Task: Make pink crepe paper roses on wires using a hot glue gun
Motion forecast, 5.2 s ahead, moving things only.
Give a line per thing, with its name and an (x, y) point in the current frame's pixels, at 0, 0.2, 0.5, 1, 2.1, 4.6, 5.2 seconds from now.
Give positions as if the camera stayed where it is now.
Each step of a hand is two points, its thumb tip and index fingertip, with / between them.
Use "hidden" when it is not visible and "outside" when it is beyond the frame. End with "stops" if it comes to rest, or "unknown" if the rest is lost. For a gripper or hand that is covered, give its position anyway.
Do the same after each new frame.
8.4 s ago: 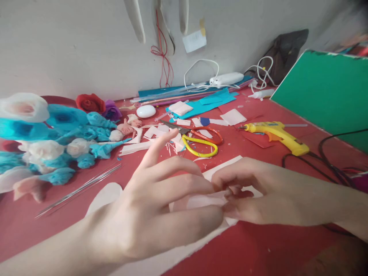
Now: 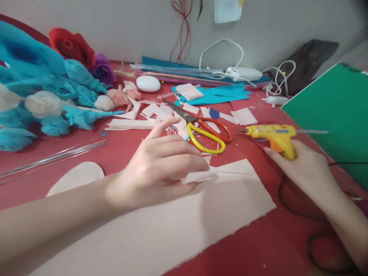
pink crepe paper rose on a wire: (202, 176) (201, 174) (200, 172) (202, 172) (198, 172) (198, 163) (206, 181)
left hand: (208, 175)/(204, 174) (211, 176)/(206, 174) (208, 173)/(204, 171) (207, 172)/(204, 171) (208, 175)/(205, 172) (195, 166)/(203, 163) (210, 182)/(218, 182)
right hand: (265, 148)/(280, 153) (272, 145)/(288, 138) (232, 199)/(223, 192) (220, 190)/(207, 180) (226, 184)/(218, 181) (275, 193)/(257, 195) (220, 186)/(214, 184)

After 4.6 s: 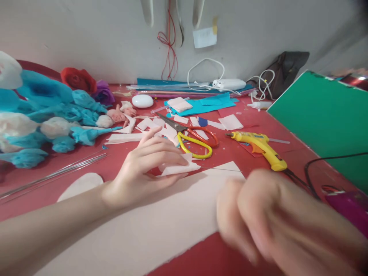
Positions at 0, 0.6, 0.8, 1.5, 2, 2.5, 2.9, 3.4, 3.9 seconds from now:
pink crepe paper rose on a wire: (182, 167) (186, 181) (185, 178) (183, 169) (183, 170) (182, 174) (187, 180) stops
left hand: (181, 170)/(185, 167) (188, 182)/(192, 181) (186, 182)/(192, 177) (202, 187)/(204, 179) (200, 193)/(204, 185) (200, 191)/(210, 185) (202, 195)/(199, 185) stops
right hand: (230, 185)/(222, 189) (198, 185)/(194, 184) (198, 182)/(195, 186) (197, 188)/(193, 199) (196, 190)/(187, 200) (200, 190)/(210, 209) (203, 190)/(219, 207) (200, 189)/(213, 203) (201, 188)/(201, 194)

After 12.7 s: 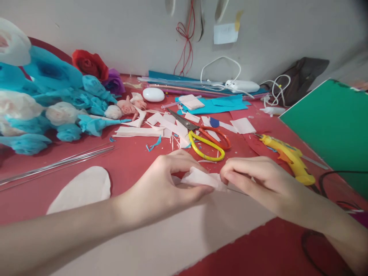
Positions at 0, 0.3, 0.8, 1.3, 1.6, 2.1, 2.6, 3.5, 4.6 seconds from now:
left hand: (208, 184)/(212, 184) (209, 187)/(215, 183) (209, 184)/(214, 181) (208, 185)/(219, 183) (208, 187)/(221, 187) (212, 184)/(220, 180) (215, 184)/(217, 180) (207, 186)/(214, 178) (205, 181)/(208, 175)

